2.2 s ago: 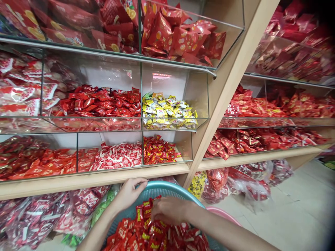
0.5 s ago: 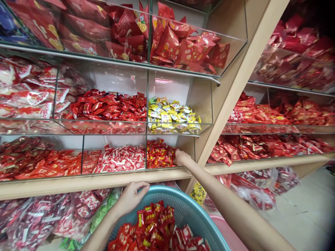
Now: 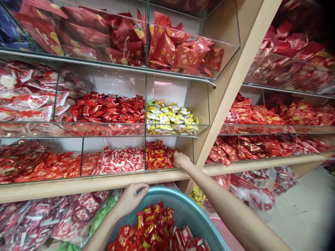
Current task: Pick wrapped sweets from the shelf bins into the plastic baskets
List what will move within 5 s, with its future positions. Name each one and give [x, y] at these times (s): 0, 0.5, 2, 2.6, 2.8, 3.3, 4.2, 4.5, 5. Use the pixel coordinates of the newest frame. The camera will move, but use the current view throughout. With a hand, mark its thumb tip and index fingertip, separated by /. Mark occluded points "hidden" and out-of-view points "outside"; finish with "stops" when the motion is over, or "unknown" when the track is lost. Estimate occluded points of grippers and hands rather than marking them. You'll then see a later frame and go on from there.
red and yellow wrapped sweet: hidden hidden hidden hidden hidden hidden [172, 180] [171, 186] [168, 190]
left hand: [149, 188]/[153, 189] [149, 188]/[153, 190] [145, 191]/[140, 206] [145, 191]/[143, 204] [145, 191]/[142, 203] [145, 190]/[143, 203] stops
right hand: [172, 161]/[174, 158] [179, 160]/[176, 157] [162, 212]/[159, 209] [177, 159]/[176, 160] [173, 161]/[175, 159] [173, 161]/[174, 156] [173, 185]/[170, 183] [170, 191]/[170, 188] [169, 200]/[169, 193]

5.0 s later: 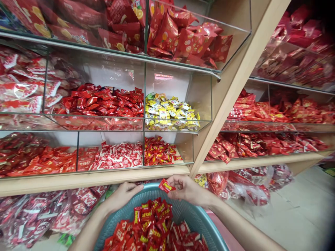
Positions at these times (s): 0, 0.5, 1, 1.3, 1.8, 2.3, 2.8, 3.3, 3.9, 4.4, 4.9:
red and yellow wrapped sweet: [166, 186] [156, 199] hidden hidden hidden hidden hidden hidden hidden hidden hidden
red and yellow wrapped sweet: [178, 158] [178, 158] hidden hidden hidden [171, 167] [169, 175] [162, 195] hidden hidden hidden
right hand: [167, 197]/[167, 189] [159, 203]/[156, 201] [166, 166]/[162, 166] [173, 154]/[174, 152] [172, 156]/[174, 153] [170, 165]/[172, 168] [170, 178]/[167, 169] [159, 196]/[161, 195] [163, 167]/[162, 167] [168, 149]/[166, 151] [168, 148]/[167, 151]

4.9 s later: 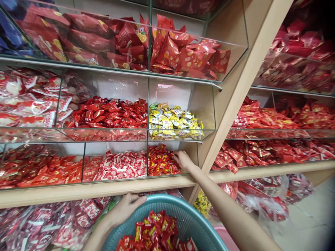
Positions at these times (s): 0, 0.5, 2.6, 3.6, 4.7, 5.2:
left hand: [147, 198]/[142, 212] [147, 196]/[146, 205] [122, 198]/[125, 193] [161, 197]/[163, 195] [157, 197]/[160, 200] [156, 197]/[159, 200]
right hand: [172, 157]/[171, 159] [176, 166]/[175, 168] [175, 163]/[173, 162] [183, 156]/[177, 158] outside outside

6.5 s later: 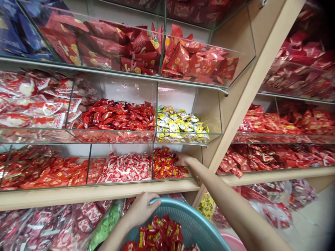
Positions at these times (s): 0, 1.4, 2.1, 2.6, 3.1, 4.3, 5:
left hand: [161, 200]/[163, 204] [162, 193]/[163, 182] unknown
right hand: [172, 161]/[172, 157] [178, 171]/[178, 170] [185, 165]/[185, 160] [188, 166]/[182, 157] [184, 167]/[180, 164] [175, 234]/[167, 210] [172, 240]/[162, 215]

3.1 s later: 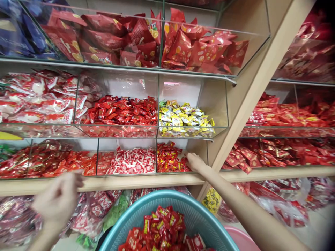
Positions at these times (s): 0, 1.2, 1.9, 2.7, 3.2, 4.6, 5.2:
left hand: [73, 175]/[81, 179] [162, 190]/[166, 192] [162, 191]/[167, 193] [163, 192]/[166, 196] stops
right hand: [188, 162]/[185, 158] [178, 223]/[171, 201] [174, 228]/[166, 205] [183, 163]/[183, 159] [184, 157]/[180, 149] [169, 211]/[163, 206] [184, 148]/[183, 147]

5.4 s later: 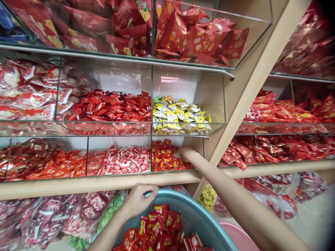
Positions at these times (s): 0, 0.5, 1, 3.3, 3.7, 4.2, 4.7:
left hand: [158, 191]/[161, 194] [157, 191]/[161, 195] [160, 184]/[163, 185] unknown

